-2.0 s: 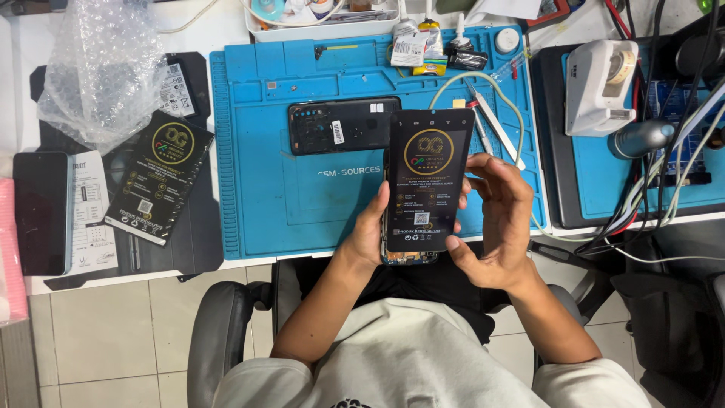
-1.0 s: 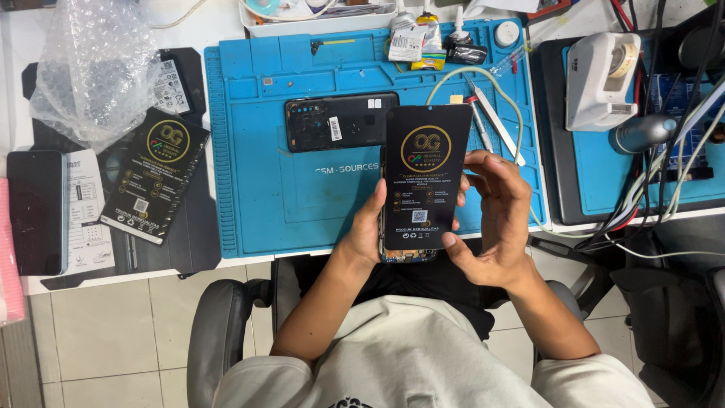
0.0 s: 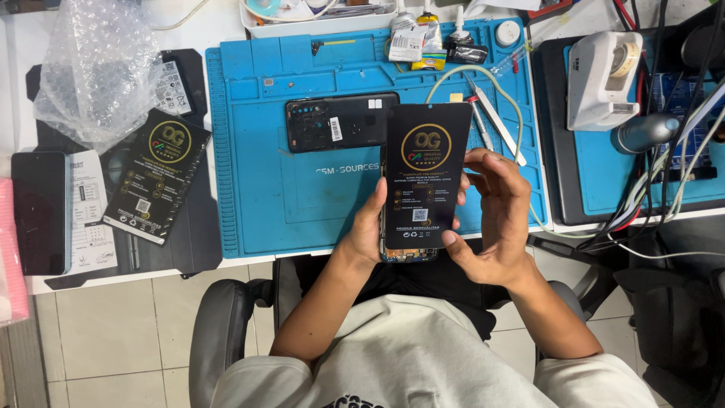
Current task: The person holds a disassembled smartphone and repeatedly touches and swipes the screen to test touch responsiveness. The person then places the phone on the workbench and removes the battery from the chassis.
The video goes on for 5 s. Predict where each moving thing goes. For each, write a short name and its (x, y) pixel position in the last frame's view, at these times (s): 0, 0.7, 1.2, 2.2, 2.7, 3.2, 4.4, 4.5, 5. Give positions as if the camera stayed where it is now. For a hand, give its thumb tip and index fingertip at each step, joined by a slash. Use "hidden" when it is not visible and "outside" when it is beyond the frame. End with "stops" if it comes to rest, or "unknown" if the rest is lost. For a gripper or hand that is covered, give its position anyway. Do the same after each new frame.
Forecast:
right hand: (444, 232)/(491, 161) (442, 231)/(488, 163) (442, 232)/(485, 164) (344, 392)/(323, 400) (360, 384)/(340, 389) (368, 381)/(351, 385) (433, 232)/(443, 186) (434, 232)/(445, 184) (432, 226)/(455, 175)

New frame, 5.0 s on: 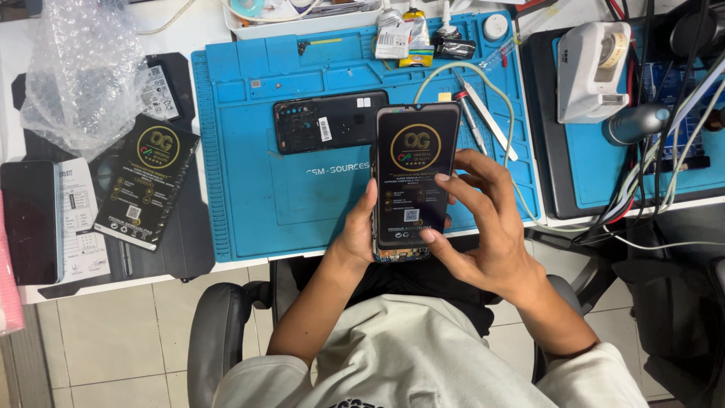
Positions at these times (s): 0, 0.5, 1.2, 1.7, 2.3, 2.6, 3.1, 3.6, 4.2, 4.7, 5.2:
right hand: (422, 226)/(443, 174) (421, 226)/(445, 174) (421, 224)/(450, 171) (421, 222)/(450, 171) (434, 227)/(452, 169) (446, 219)/(456, 168) (438, 224)/(455, 168) stops

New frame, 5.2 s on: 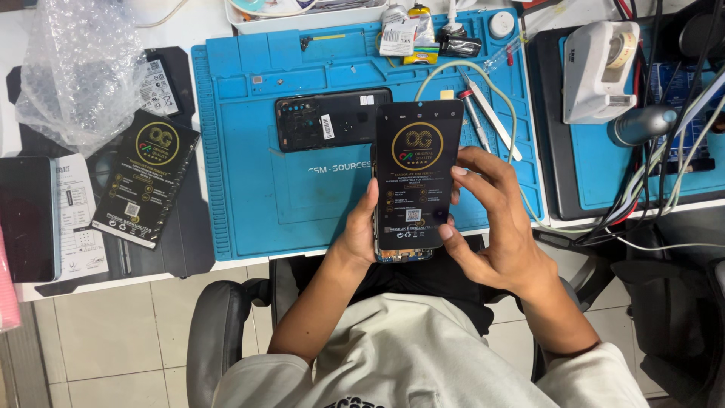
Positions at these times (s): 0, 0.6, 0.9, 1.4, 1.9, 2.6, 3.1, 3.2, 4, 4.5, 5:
right hand: (442, 222)/(459, 169) (441, 223)/(459, 169) (442, 224)/(459, 169) (438, 227)/(458, 173) (413, 242)/(447, 174) (415, 245)/(449, 175) (415, 247)/(446, 176) (412, 247)/(443, 179) (410, 239)/(453, 168) (420, 237)/(430, 188) (411, 245)/(425, 193)

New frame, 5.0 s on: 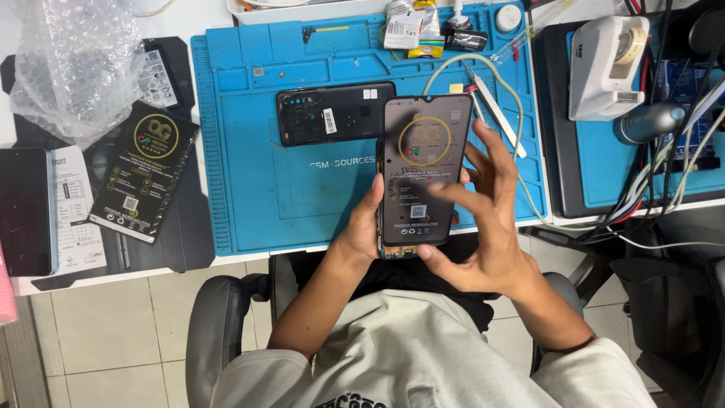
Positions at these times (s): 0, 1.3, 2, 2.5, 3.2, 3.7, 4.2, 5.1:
right hand: (417, 242)/(433, 189) (421, 245)/(449, 172) (425, 247)/(451, 174) (423, 244)/(454, 170) (415, 248)/(452, 176) (413, 241)/(462, 162) (409, 245)/(432, 183) (413, 250)/(436, 175)

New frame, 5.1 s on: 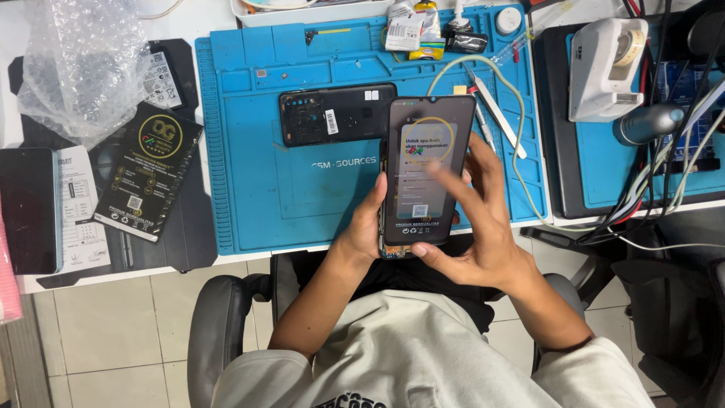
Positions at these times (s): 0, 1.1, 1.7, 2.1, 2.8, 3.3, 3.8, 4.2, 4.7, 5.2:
right hand: (413, 249)/(437, 174) (411, 252)/(448, 169) (409, 246)/(441, 178) (410, 243)/(438, 182) (406, 241)/(459, 158) (409, 243)/(467, 156) (407, 243)/(459, 162) (407, 242)/(459, 164) (408, 242)/(450, 170) (412, 243)/(467, 153)

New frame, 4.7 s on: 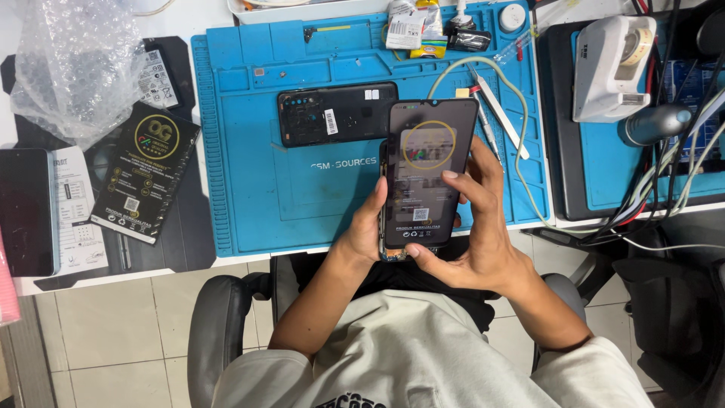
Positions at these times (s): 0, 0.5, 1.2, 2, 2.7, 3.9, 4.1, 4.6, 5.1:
disassembled smartphone with film-covered screen: (426, 178) (425, 178) (427, 177) (427, 175) (390, 201) (378, 187) (377, 191) (387, 187) (391, 183)
pale green cable: (526, 107) (526, 107) (526, 107) (526, 107) (516, 137) (552, 132) (554, 135) (572, 134) (582, 139)
left hand: (377, 178)/(445, 170) (378, 176)/(449, 169) (378, 175)/(443, 173) (378, 170)/(450, 170) (373, 163)/(418, 194) (359, 223)/(363, 158) (358, 223)/(362, 159) (364, 222)/(363, 155) (370, 219)/(368, 150)
right hand: (407, 246)/(450, 174) (412, 247)/(468, 156) (411, 245)/(444, 181) (432, 231)/(492, 143) (414, 184)/(351, 155) (411, 223)/(396, 114) (411, 222)/(402, 118) (458, 216)/(460, 108) (494, 181)/(489, 126)

